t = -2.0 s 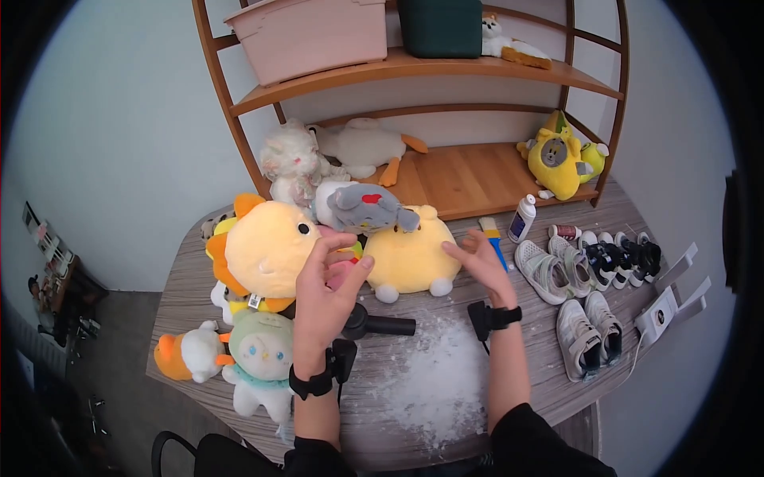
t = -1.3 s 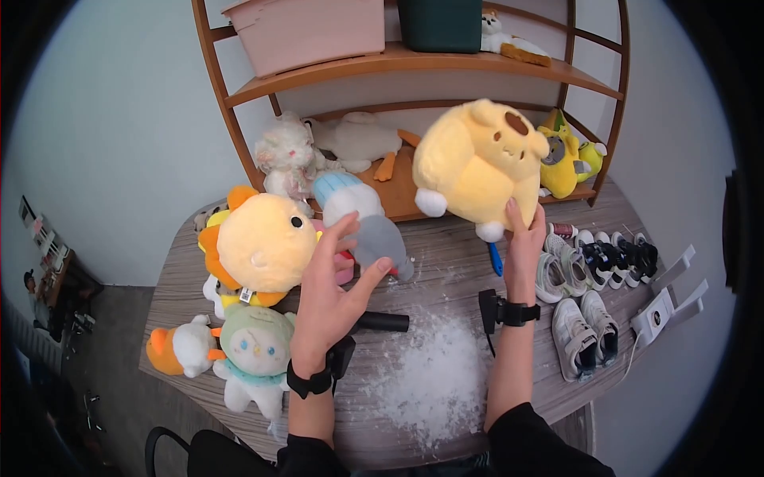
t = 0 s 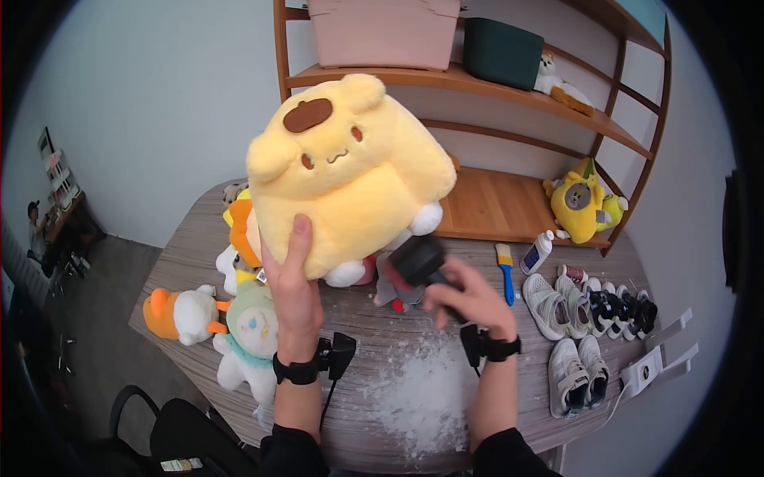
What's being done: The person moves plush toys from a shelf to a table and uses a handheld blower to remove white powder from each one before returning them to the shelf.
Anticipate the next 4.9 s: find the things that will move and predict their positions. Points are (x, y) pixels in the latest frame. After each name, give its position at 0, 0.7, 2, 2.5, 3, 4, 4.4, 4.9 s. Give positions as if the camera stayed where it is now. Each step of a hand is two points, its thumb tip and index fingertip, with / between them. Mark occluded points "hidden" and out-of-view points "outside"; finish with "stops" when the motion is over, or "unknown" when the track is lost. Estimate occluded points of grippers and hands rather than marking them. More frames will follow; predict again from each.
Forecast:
yellow dog plush with brown beret: (346, 176) (405, 201) (406, 203) (397, 200) (419, 220) (419, 221) (420, 220) (426, 201)
black and red handheld blower: (423, 268) (534, 220) (528, 219) (513, 220) (511, 220) (484, 242) (486, 239) (451, 280)
left hand: (301, 217)/(290, 193) (360, 224)/(347, 200) (372, 225)/(351, 202) (365, 223)/(348, 199) (387, 230)/(371, 210) (418, 263)/(383, 207) (412, 249)/(384, 206) (362, 232)/(365, 208)
right hand: (431, 291)/(425, 276) (521, 242)/(510, 229) (522, 244)/(487, 228) (504, 249)/(483, 226) (521, 251)/(481, 240) (488, 279)/(455, 264) (489, 275)/(457, 263) (461, 308)/(432, 284)

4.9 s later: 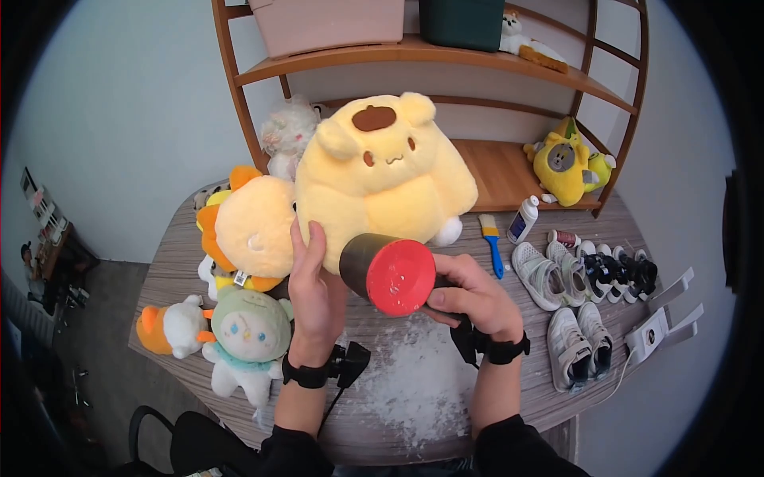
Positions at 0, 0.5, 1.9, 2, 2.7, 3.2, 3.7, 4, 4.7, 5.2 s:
yellow dog plush with brown beret: (380, 181) (359, 188) (340, 180) (343, 186) (347, 182) (383, 202) (366, 201) (360, 195) stops
black and red handheld blower: (392, 274) (424, 231) (449, 216) (473, 200) (451, 223) (487, 196) (464, 216) (467, 212) (469, 208) (490, 204)
left hand: (312, 225)/(317, 198) (302, 226)/(302, 193) (262, 231)/(270, 201) (263, 234)/(271, 205) (269, 232)/(273, 204) (361, 257)/(335, 201) (363, 257)/(319, 195) (356, 259)/(311, 194) (348, 255)/(300, 190) (346, 256)/(306, 194)
right hand: (428, 296)/(397, 271) (448, 264)/(418, 240) (470, 256)/(435, 240) (490, 240)/(450, 224) (470, 255)/(453, 234) (513, 227)/(461, 228) (496, 246)/(450, 244) (502, 243)/(451, 244) (496, 242)/(437, 239) (519, 239)/(460, 238)

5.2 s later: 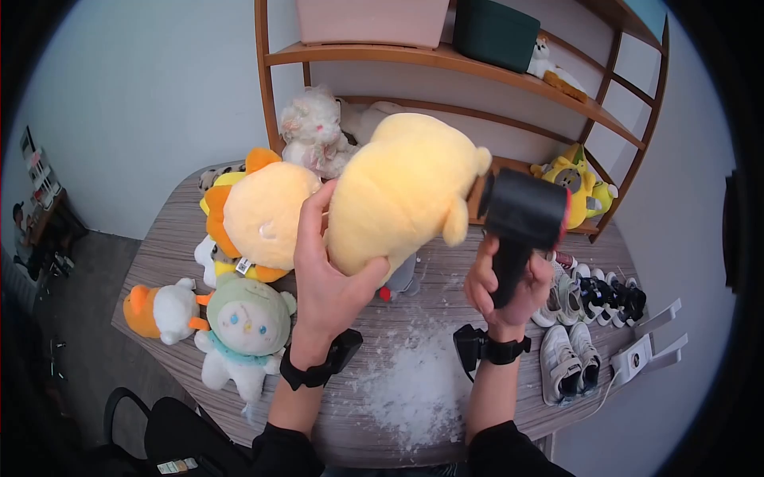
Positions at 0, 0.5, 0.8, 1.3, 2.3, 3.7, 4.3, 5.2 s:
yellow dog plush with brown beret: (400, 191) (401, 189) (378, 180) (390, 195) (470, 221) (404, 171) (400, 166) (424, 193)
black and red handheld blower: (522, 219) (511, 210) (465, 237) (456, 271) (567, 216) (487, 241) (510, 251) (546, 217)
left hand: (380, 254)/(344, 186) (377, 254)/(353, 187) (366, 246)/(335, 183) (345, 255)/(318, 176) (418, 284)/(402, 197) (368, 231)/(344, 179) (370, 228)/(342, 177) (385, 239)/(395, 209)
right hand: (545, 254)/(490, 248) (534, 242)/(481, 238) (492, 278)/(447, 263) (489, 299)/(459, 276) (577, 248)/(534, 238) (519, 280)/(468, 267) (531, 296)/(483, 262) (568, 251)/(516, 243)

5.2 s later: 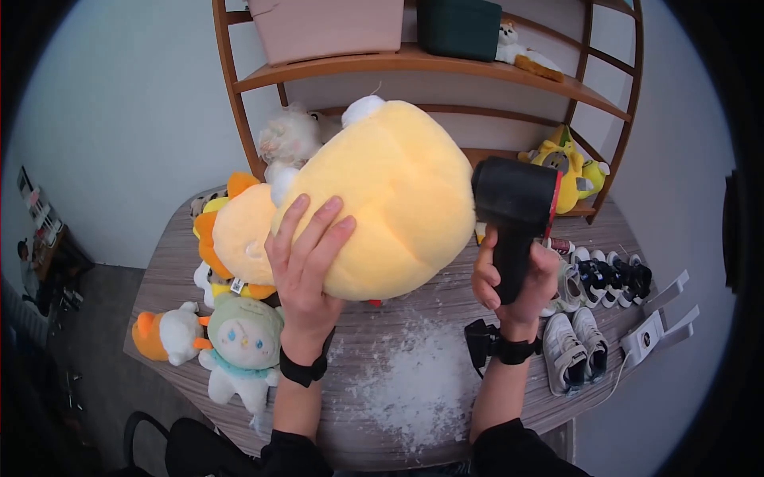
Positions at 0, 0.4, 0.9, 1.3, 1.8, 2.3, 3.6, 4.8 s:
yellow dog plush with brown beret: (380, 200) (362, 178) (344, 175) (362, 194) (362, 192) (358, 185) (314, 176) (393, 210)
black and red handheld blower: (514, 207) (449, 243) (425, 269) (503, 204) (421, 238) (440, 246) (484, 216) (546, 199)
left hand: (350, 249)/(350, 220) (324, 243)/(313, 200) (317, 250)/(312, 208) (341, 255)/(350, 237) (340, 250)/(349, 230) (324, 245)/(334, 219) (312, 252)/(302, 209) (354, 256)/(309, 203)
right hand: (542, 241)/(487, 238) (488, 279)/(438, 267) (461, 300)/(424, 273) (520, 237)/(474, 229) (440, 275)/(425, 248) (459, 285)/(437, 258) (503, 262)/(458, 219) (564, 227)/(517, 215)

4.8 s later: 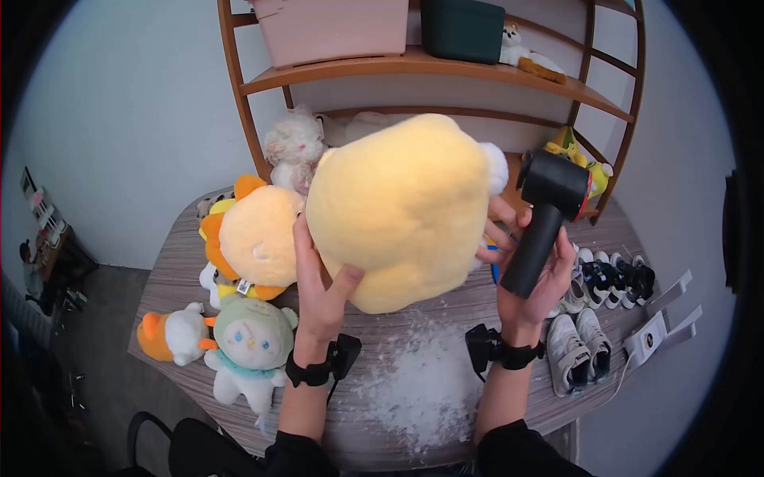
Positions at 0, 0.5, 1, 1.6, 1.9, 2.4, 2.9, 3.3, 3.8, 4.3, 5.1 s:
yellow dog plush with brown beret: (400, 212) (386, 225) (351, 209) (350, 220) (369, 238) (330, 217) (345, 223) (374, 243) (354, 226) (325, 211) (318, 213)
black and red handheld blower: (549, 200) (521, 207) (421, 252) (472, 223) (484, 209) (431, 244) (463, 247) (504, 211) (467, 238) (437, 285) (473, 273)
left hand: (362, 257)/(317, 205) (369, 252)/(321, 215) (316, 231)/(288, 211) (316, 238)/(281, 205) (361, 265)/(306, 206) (285, 232)/(270, 209) (293, 232)/(286, 206) (325, 255)/(310, 205) (271, 236)/(298, 211) (252, 231)/(277, 205) (259, 253)/(280, 226)
right hand: (567, 229)/(521, 217) (538, 250)/(486, 229) (446, 283)/(426, 273) (499, 259)/(452, 255) (512, 236)/(461, 238) (462, 279)/(430, 278) (498, 283)/(455, 274) (532, 240)/(481, 245) (509, 273)/(457, 267) (477, 316)/(441, 297) (526, 306)/(473, 286)

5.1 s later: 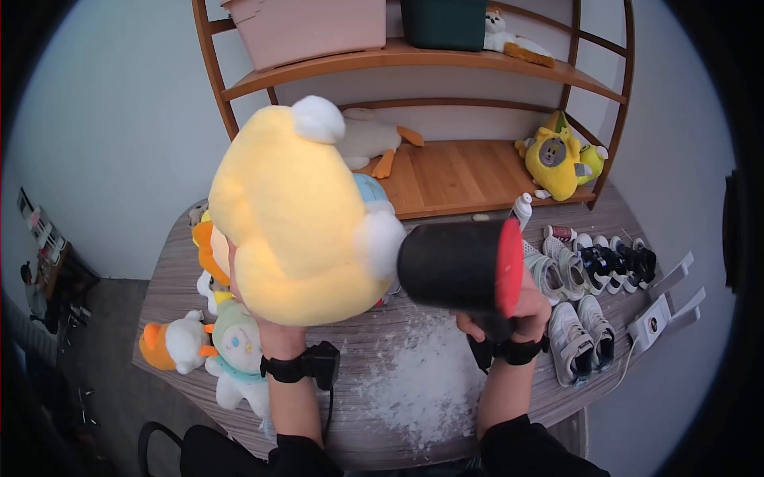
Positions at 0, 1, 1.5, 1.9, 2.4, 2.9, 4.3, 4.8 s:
yellow dog plush with brown beret: (302, 215) (330, 248) (347, 254) (332, 249) (338, 243) (330, 277) (291, 255) (311, 202)
black and red handheld blower: (461, 268) (460, 254) (440, 241) (418, 251) (423, 272) (444, 247) (427, 275) (470, 200)
left hand: (246, 258)/(266, 230) (308, 278)/(307, 258) (315, 262)/(314, 240) (322, 258)/(319, 234) (328, 265)/(324, 239) (331, 258)/(324, 230) (244, 232)/(257, 202) (296, 231)/(275, 206)
right hand: (517, 301)/(462, 282) (507, 294)/(443, 278) (485, 276)/(431, 268) (465, 288)/(414, 276) (473, 300)/(424, 276) (487, 284)/(438, 268) (471, 302)/(431, 271) (477, 234)/(445, 202)

